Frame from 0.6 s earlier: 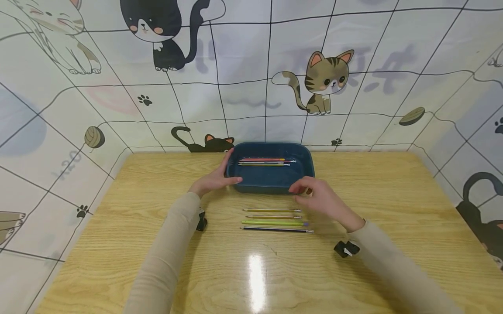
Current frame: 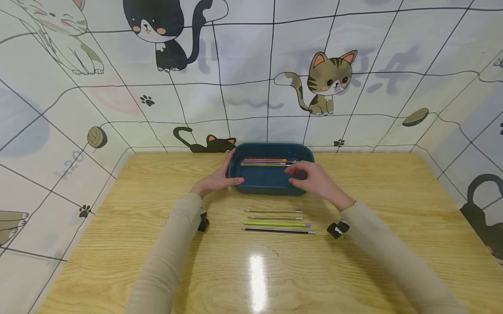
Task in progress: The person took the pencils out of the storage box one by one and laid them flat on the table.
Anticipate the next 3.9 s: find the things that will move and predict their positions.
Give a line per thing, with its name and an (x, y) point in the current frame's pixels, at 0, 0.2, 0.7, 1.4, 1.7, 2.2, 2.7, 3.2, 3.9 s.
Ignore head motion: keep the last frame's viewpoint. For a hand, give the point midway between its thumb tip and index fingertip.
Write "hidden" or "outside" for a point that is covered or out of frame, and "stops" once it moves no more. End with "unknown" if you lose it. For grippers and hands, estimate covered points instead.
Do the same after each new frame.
right hand: (291, 177) (290, 172) (285, 165) (283, 162) (282, 165) (285, 166) (283, 161) (284, 155) (291, 156)

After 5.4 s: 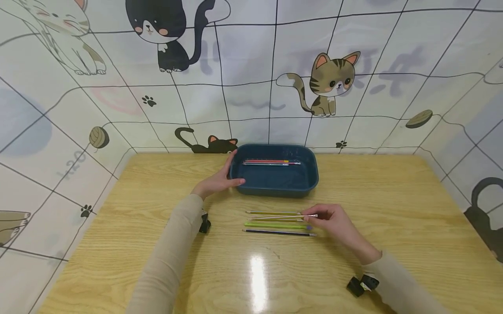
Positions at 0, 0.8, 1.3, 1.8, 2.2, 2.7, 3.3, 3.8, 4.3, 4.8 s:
gold-yellow pencil: (284, 217) (281, 235) (281, 237) stops
right hand: (306, 217) (305, 234) (305, 238) (304, 240) (303, 240) (302, 239) (304, 221) (303, 198) (296, 181) (290, 170)

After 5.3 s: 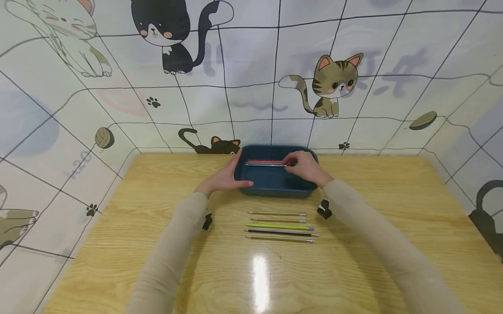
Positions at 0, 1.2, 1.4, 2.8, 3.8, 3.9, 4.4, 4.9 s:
maroon striped pencil: (273, 163) (274, 164) (274, 165) (273, 165) (274, 170) (275, 171) (281, 181) (291, 194)
right hand: (288, 166) (286, 168) (287, 169) (280, 165) (288, 170) (290, 172) (296, 184) (307, 195)

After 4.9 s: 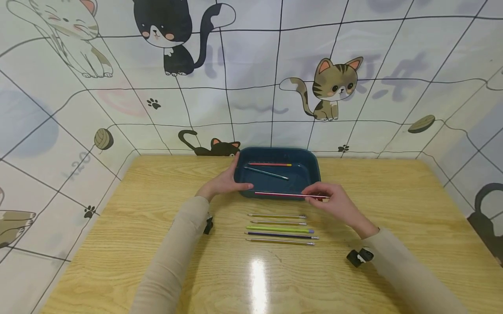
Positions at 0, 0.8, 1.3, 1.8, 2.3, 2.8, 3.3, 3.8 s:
maroon striped pencil: (292, 195) (284, 237) (283, 246) (282, 248) stops
right hand: (307, 197) (298, 238) (301, 248) (298, 250) (297, 252) (297, 253) (299, 235) (292, 206)

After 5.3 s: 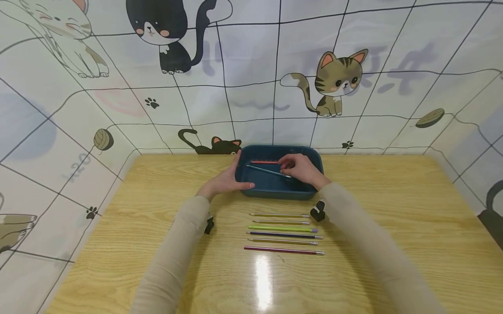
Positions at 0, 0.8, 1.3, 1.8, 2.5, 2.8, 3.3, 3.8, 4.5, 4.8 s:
teal pencil: (269, 171) (269, 170) (270, 166) (271, 161) (275, 171) (278, 177) (286, 207) (288, 230) (286, 257) (284, 257)
right hand: (283, 168) (285, 173) (284, 169) (288, 164) (296, 175) (302, 181) (308, 209) (311, 231) (308, 258) (307, 260)

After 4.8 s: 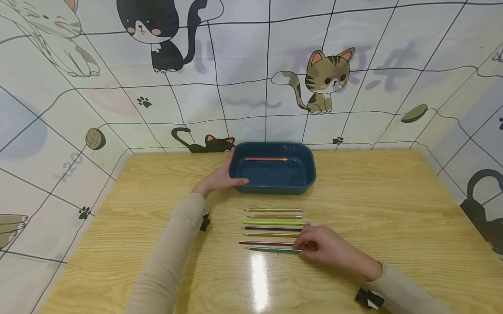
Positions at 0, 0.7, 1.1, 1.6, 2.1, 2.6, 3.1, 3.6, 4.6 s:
right hand: (299, 253) (299, 254) (301, 252) (305, 218) (294, 179) (282, 166) (277, 162) (274, 158) (279, 167)

